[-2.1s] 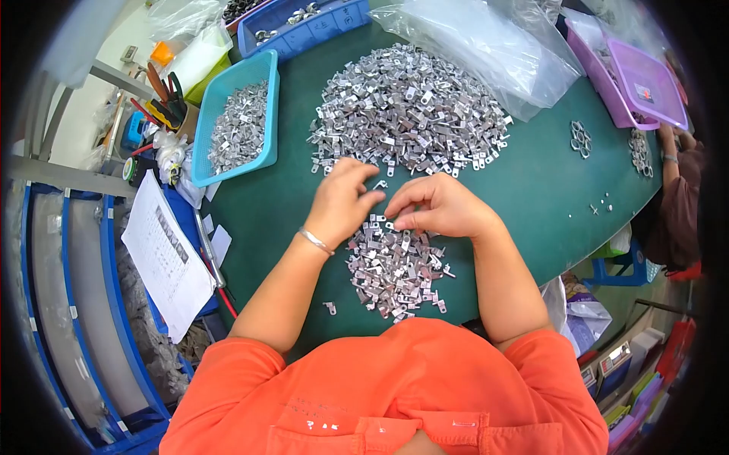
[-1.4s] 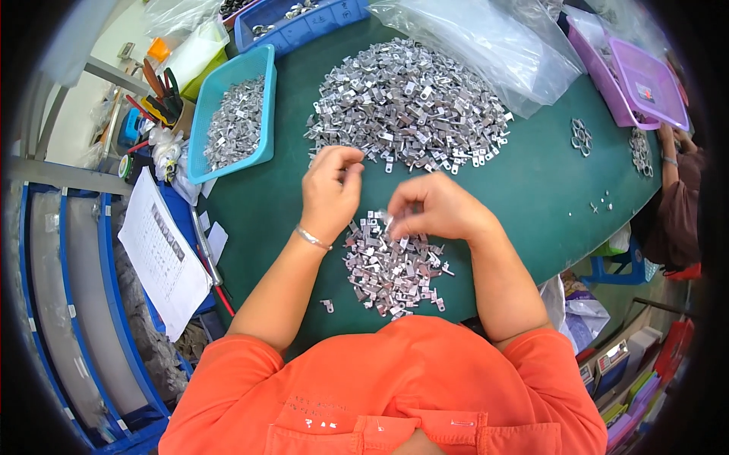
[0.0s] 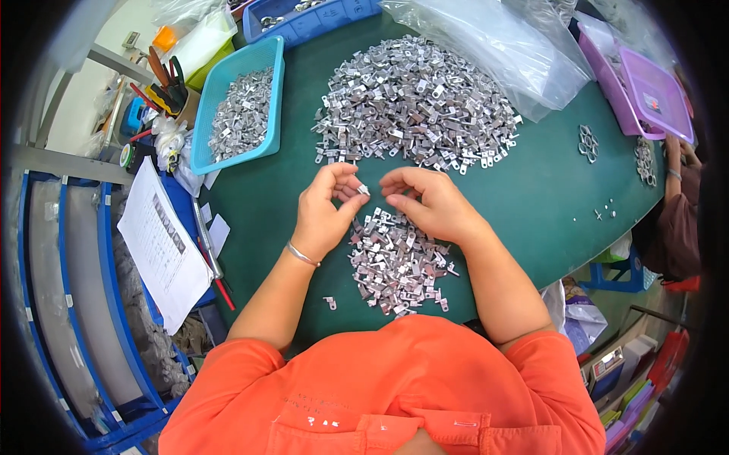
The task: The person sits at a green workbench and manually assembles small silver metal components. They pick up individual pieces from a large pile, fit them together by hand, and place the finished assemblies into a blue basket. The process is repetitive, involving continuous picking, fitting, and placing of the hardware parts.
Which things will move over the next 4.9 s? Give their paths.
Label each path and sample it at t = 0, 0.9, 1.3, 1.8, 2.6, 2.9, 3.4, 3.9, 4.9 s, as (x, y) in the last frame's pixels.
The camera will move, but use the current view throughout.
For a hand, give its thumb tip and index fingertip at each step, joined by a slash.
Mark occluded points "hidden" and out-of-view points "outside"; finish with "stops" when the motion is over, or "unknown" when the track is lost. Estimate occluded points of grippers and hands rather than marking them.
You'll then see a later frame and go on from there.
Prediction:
small silver metal bracket: (362, 189) (352, 188) (362, 189) (389, 201) hidden hidden hidden hidden hidden
small silver metal bracket: hidden (363, 154) (393, 154) (401, 182) hidden hidden hidden hidden hidden
small silver metal bracket: hidden hidden hidden (386, 170) (384, 156) (383, 168) (376, 229) hidden hidden
left hand: (362, 198)/(353, 169) (354, 186)/(346, 173) (356, 188)/(347, 186) (386, 205)/(382, 196) (369, 183)/(370, 171) (368, 189)/(361, 173) (376, 247)/(381, 222) (340, 179)/(326, 146) (358, 187)/(364, 178)
right hand: (390, 200)/(383, 184) (368, 157)/(369, 151) (402, 152)/(401, 151) (414, 185)/(413, 184) (399, 159)/(395, 147) (394, 161)/(393, 156) (403, 218)/(393, 219) (365, 179)/(338, 167) (399, 174)/(393, 165)

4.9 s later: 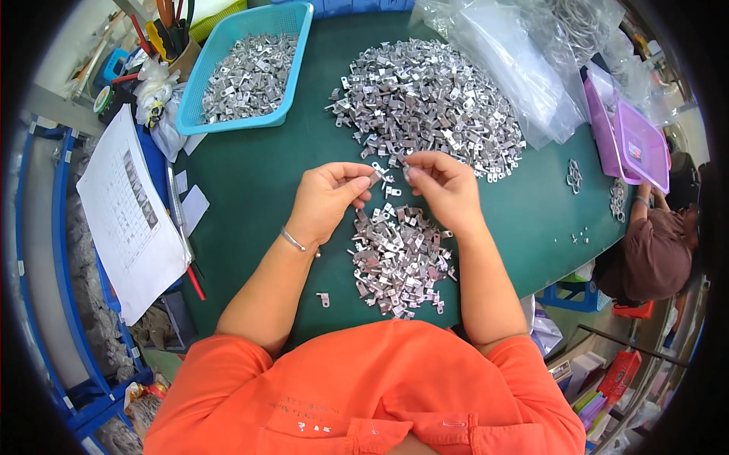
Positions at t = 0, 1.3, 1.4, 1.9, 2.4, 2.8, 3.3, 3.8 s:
small silver metal bracket: (377, 175) (379, 217) hidden hidden hidden hidden hidden hidden
small silver metal bracket: hidden (383, 179) (383, 179) (388, 180) (403, 199) hidden hidden hidden
small silver metal bracket: hidden hidden hidden hidden hidden hidden (379, 168) (383, 200)
small silver metal bracket: hidden hidden hidden hidden hidden hidden (403, 169) (401, 202)
left hand: (366, 179)/(372, 170) (368, 215)/(372, 207) (371, 191)/(378, 174) (368, 170)/(370, 161) (372, 179)/(381, 180) (360, 161)/(366, 143) (362, 160)/(371, 158) (370, 187)/(378, 187)
right hand: (410, 173)/(405, 163) (406, 189)/(404, 187) (403, 186)/(402, 184) (403, 185)/(397, 180) (409, 194)/(401, 193) (397, 164)/(397, 155) (416, 174)/(412, 165) (415, 195)/(409, 192)

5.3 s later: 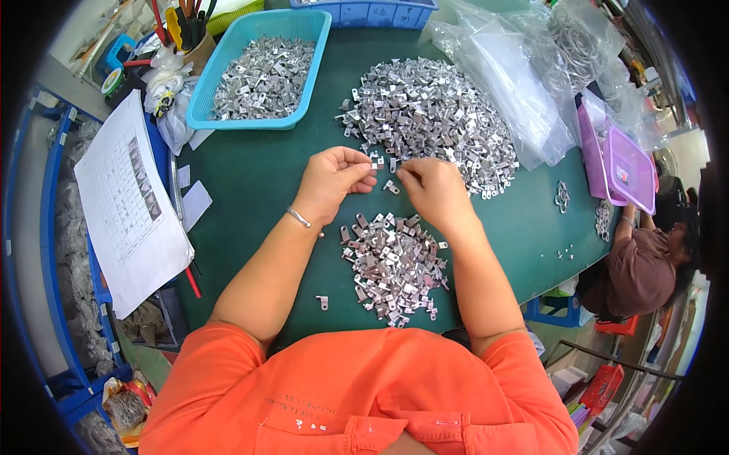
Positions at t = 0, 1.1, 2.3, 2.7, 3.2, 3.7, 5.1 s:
small silver metal bracket: (376, 163) (348, 163) hidden hidden hidden hidden hidden
small silver metal bracket: hidden hidden (369, 158) (370, 170) (387, 184) hidden hidden
left hand: (368, 163)/(369, 159) (355, 154)/(368, 148) (364, 174)/(367, 155) (372, 179)/(369, 168) (391, 197)/(390, 176) (369, 174)/(371, 153) (368, 245)/(376, 241)
right hand: (400, 173)/(405, 173) (396, 189)/(391, 180) (408, 209)/(401, 197) (419, 170)/(416, 162) (412, 183)/(405, 178) (428, 163)/(424, 152) (409, 183)/(411, 180)

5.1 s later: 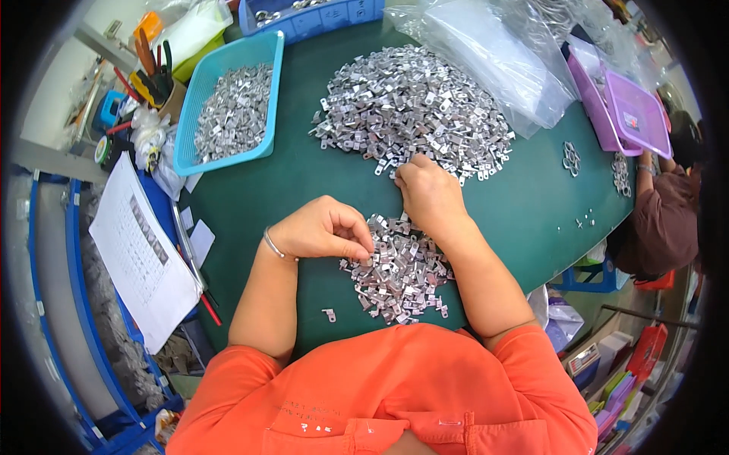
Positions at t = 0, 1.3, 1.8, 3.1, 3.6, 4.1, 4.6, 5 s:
small silver metal bracket: hidden hidden hidden (386, 178) (395, 176) (397, 198) (394, 199) (396, 185)
small silver metal bracket: hidden hidden hidden hidden hidden hidden (371, 156) (376, 175)
left hand: (363, 253)/(370, 247) (372, 179)/(384, 173) (362, 172)/(362, 149) (368, 193)/(370, 178) (377, 183)/(371, 170) (371, 181)/(378, 162) (367, 181)/(370, 159) (372, 182)/(371, 167)
right hand: (400, 180)/(401, 176) (406, 180)/(399, 173) (390, 169)/(388, 162) (393, 176)/(389, 161) (399, 180)/(400, 158) (399, 177)/(393, 164) (405, 200)/(403, 193) (407, 186)/(404, 182)

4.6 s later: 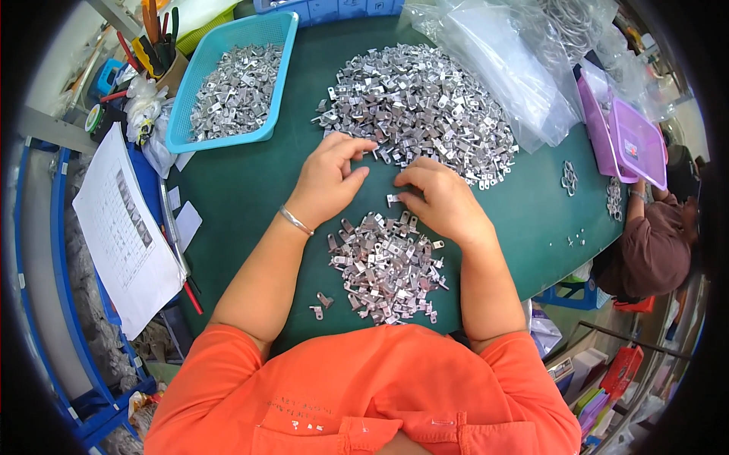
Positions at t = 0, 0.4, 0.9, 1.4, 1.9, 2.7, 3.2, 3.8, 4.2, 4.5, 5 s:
small silver metal bracket: (393, 199) (397, 185) (401, 200) hidden hidden hidden hidden hidden hidden hidden hidden
small silver metal bracket: (374, 152) (376, 172) (386, 187) hidden hidden hidden hidden hidden hidden hidden hidden
small silver metal bracket: hidden hidden hidden hidden hidden hidden hidden hidden (379, 169) (382, 178) (405, 217)
left hand: (366, 177)/(372, 155) (371, 179)/(372, 163) (383, 201)/(381, 189) (369, 174)/(373, 148) (374, 177)/(374, 163) (387, 185)/(390, 170) (353, 153)/(350, 127) (366, 167)/(364, 147) (368, 170)/(368, 156) (383, 180)/(381, 171) (396, 227)/(396, 225)
right hand: (403, 201)/(403, 193) (407, 186)/(404, 182) (410, 200)/(406, 203) (408, 157)/(407, 154) (419, 200)/(414, 197) (429, 205)/(426, 202) (432, 177)/(434, 166) (415, 224)/(413, 216) (425, 179)/(431, 170) (441, 202)/(441, 193) (441, 201)/(443, 193)

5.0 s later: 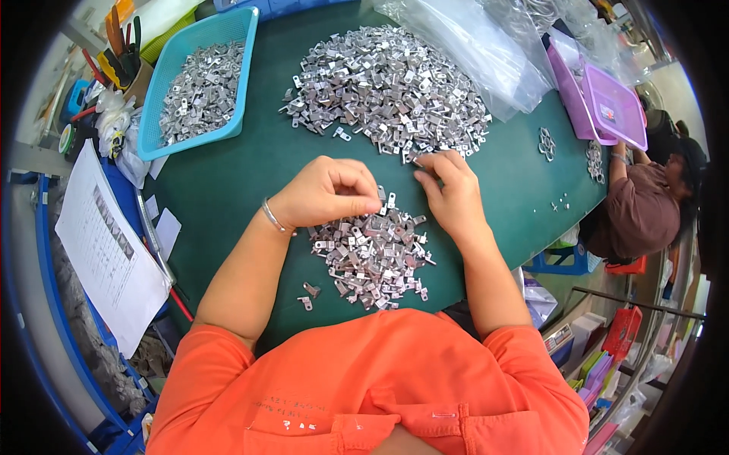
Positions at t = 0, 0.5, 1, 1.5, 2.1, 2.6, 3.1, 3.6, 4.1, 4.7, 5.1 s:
small silver metal bracket: hidden (418, 159) (430, 188) hidden hidden hidden hidden hidden hidden hidden hidden
left hand: (372, 206)/(373, 205) (371, 195)/(371, 191) (369, 192)/(370, 189) (369, 193)/(371, 188) (370, 192)/(372, 189) (372, 192)/(372, 188) (370, 191)/(374, 186) (371, 190)/(375, 189) (372, 191)/(376, 186) (384, 187)/(387, 161) (378, 212)/(381, 207)
right hand: (417, 176)/(417, 168) (422, 170)/(424, 158) (429, 197)/(429, 193) (433, 164)/(432, 158) (421, 166)/(422, 158) (421, 161)/(419, 157) (413, 145)/(414, 133) (432, 146)/(425, 143) (414, 127)/(412, 121) (401, 179)/(406, 169) (411, 115)/(409, 105)

